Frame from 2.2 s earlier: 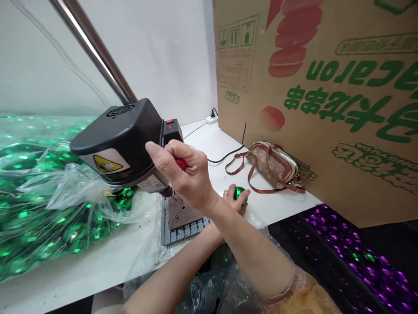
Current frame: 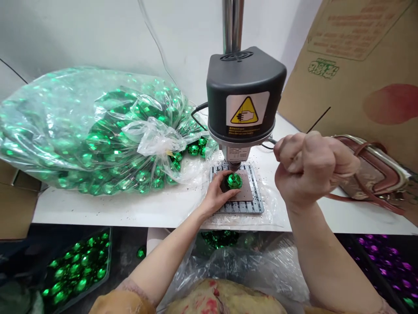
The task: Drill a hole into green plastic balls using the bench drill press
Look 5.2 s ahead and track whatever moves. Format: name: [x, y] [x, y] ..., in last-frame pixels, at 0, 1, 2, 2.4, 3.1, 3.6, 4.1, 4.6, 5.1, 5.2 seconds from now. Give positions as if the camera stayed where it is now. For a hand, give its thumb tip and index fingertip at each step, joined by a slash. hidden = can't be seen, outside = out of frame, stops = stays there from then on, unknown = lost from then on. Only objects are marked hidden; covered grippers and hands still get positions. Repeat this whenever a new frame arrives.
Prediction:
drill press lever with red grip: [278, 146] [275, 153] [280, 137] [280, 137] [285, 139] [285, 138] [279, 145] [277, 149] [282, 140] [282, 138]
shiny green plastic ball: [194, 149] [194, 149] [194, 149] [193, 151] [228, 177] [235, 180] [235, 181] [235, 181] [234, 183] [231, 193]
left hand: [240, 189]/[233, 173] [241, 189]/[234, 173] [201, 198]/[209, 196] [197, 156]/[200, 146] [226, 177]/[222, 167] [237, 187]/[232, 173] [237, 187]/[231, 173] [237, 187]/[232, 173] [236, 188]/[229, 176] [236, 200]/[228, 189]
right hand: [304, 137]/[305, 171] [287, 170]/[298, 185] [319, 91]/[320, 133] [321, 92]/[313, 134] [326, 91]/[314, 133] [325, 91]/[313, 134] [299, 141]/[308, 170] [288, 160]/[301, 180] [306, 112]/[306, 153] [312, 95]/[312, 138]

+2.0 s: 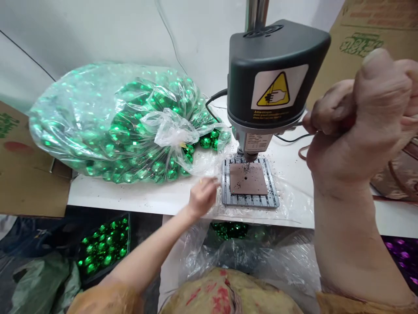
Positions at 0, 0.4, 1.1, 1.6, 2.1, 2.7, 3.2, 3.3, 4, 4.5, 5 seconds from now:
drill press lever with red grip: [311, 122] [311, 121] [317, 123] [318, 122] [308, 131] [303, 137] [312, 125] stops
shiny green plastic ball: [206, 142] [206, 143] [243, 169] [250, 173] [249, 173] [250, 173] [249, 175] [245, 185] hidden hidden hidden
shiny green plastic ball: hidden hidden [228, 142] [228, 142] [228, 142] [228, 142] [228, 142] [228, 142] [213, 146] [212, 149] [213, 145]
left hand: [213, 189]/[221, 188] [209, 149]/[212, 139] [239, 169]/[235, 160] [250, 180]/[245, 166] [251, 180]/[245, 166] [251, 180]/[245, 166] [250, 181]/[243, 169] [249, 192]/[241, 181] [216, 143]/[217, 139] [212, 150]/[216, 145] [215, 143]/[211, 138]
right hand: [371, 61]/[364, 115] [374, 62]/[354, 117] [382, 59]/[355, 115] [381, 59]/[353, 116] [336, 125]/[340, 160] [317, 148]/[330, 171] [349, 89]/[342, 139] [360, 67]/[352, 121] [371, 69]/[352, 118] [375, 71]/[351, 120] [372, 72]/[349, 123]

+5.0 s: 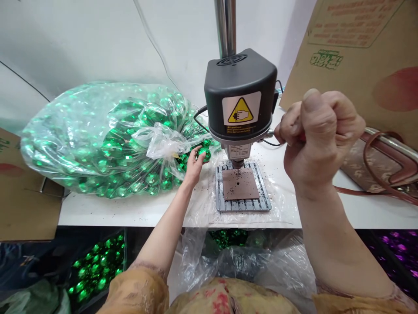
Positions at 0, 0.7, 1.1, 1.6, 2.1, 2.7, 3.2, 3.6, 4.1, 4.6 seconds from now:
drill press lever with red grip: [279, 133] [282, 134] [282, 134] [282, 133] [278, 139] [277, 145] [279, 134] [278, 134] [277, 131] [281, 132]
shiny green plastic ball: [204, 154] [238, 174] [240, 176] [242, 179] [241, 179] [241, 179] [236, 188] [226, 240] hidden hidden
left hand: [207, 151]/[203, 146] [237, 177]/[226, 171] [239, 180]/[232, 167] [244, 188]/[236, 172] [244, 187]/[236, 173] [244, 187]/[236, 173] [242, 196]/[232, 186] [225, 239]/[229, 231] unknown
right hand: [311, 96]/[307, 133] [316, 94]/[306, 131] [315, 94]/[310, 132] [316, 91]/[307, 133] [299, 131]/[310, 162] [289, 158]/[303, 175] [306, 86]/[308, 129] [307, 95]/[306, 130] [307, 96]/[303, 132] [306, 98]/[300, 134]

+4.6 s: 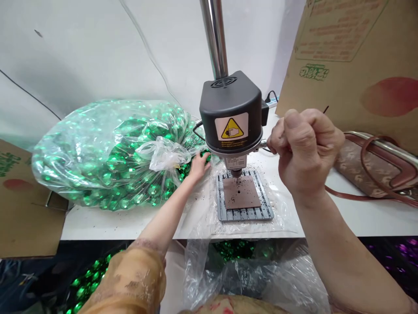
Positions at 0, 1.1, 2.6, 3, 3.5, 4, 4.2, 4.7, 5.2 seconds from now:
drill press lever with red grip: [271, 145] [274, 146] [270, 154] [270, 155] [271, 151] [269, 144] [268, 144] [268, 143] [270, 145]
shiny green plastic ball: [206, 157] [235, 187] [241, 188] [241, 188] [241, 188] [239, 255] hidden hidden hidden
shiny green plastic ball: hidden [209, 164] [209, 164] [209, 164] [209, 164] [209, 164] [209, 164] [205, 170] [234, 183]
left hand: [211, 161]/[208, 154] [241, 194]/[232, 180] [247, 195]/[237, 181] [247, 195]/[237, 181] [247, 194]/[236, 180] [240, 265]/[248, 259] [229, 243]/[234, 238] [207, 168]/[204, 162] [236, 186]/[230, 174]
right hand: [288, 117]/[288, 146] [290, 119]/[291, 148] [285, 160]/[297, 179] [280, 166]/[297, 183] [283, 140]/[296, 169] [284, 100]/[292, 134] [284, 101]/[294, 134] [287, 102]/[291, 137] [286, 103]/[292, 138]

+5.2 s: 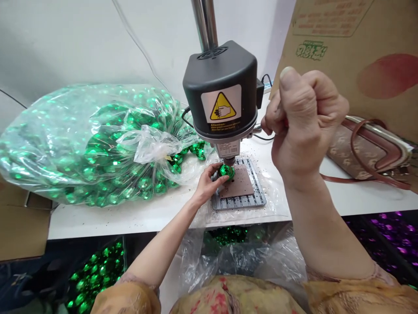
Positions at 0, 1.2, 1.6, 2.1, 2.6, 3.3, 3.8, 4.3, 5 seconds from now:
drill press lever with red grip: [265, 127] [263, 135] [263, 140] [264, 142] [263, 126] [263, 126] [264, 127] [265, 128] [263, 138]
shiny green plastic ball: [227, 172] [231, 176] [230, 177] [231, 178] [221, 239] hidden hidden hidden hidden
shiny green plastic ball: [202, 154] [202, 154] [202, 154] [202, 154] [202, 154] [196, 154] [225, 177] [232, 178] [232, 177]
left hand: [229, 175]/[223, 164] [240, 184]/[230, 169] [240, 184]/[230, 170] [240, 183]/[230, 170] [236, 253]/[230, 236] [204, 161]/[196, 150] [230, 182]/[224, 169] [238, 183]/[231, 169] [238, 183]/[229, 169]
right hand: [286, 73]/[289, 119] [282, 127]/[292, 156] [282, 148]/[289, 166] [275, 152]/[289, 170] [285, 79]/[294, 120] [286, 78]/[291, 120] [291, 78]/[291, 120] [290, 79]/[292, 123] [282, 142]/[291, 164]

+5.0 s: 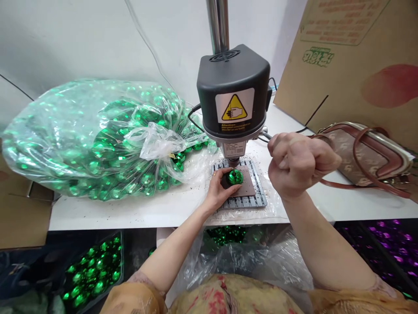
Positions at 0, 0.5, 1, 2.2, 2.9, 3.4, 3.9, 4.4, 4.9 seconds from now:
drill press lever with red grip: [270, 140] [269, 145] [269, 130] [271, 129] [274, 131] [275, 131] [272, 137] [271, 141] [272, 132]
shiny green plastic ball: [235, 177] [235, 179] [223, 233] hidden hidden hidden hidden hidden hidden
shiny green plastic ball: hidden hidden hidden [209, 163] [227, 176] [234, 177] [235, 177] [236, 177] [231, 180]
left hand: [240, 184]/[231, 170] [241, 185]/[232, 170] [237, 241]/[228, 225] [203, 156]/[207, 153] [232, 182]/[226, 168] [241, 183]/[232, 169] [242, 183]/[233, 169] [242, 184]/[233, 169] [238, 186]/[228, 174]
right hand: [289, 144]/[296, 166] [282, 156]/[293, 173] [297, 85]/[301, 126] [303, 89]/[302, 127] [301, 90]/[296, 128] [301, 90]/[299, 130] [294, 129]/[299, 159] [288, 148]/[296, 168] [294, 94]/[297, 134]

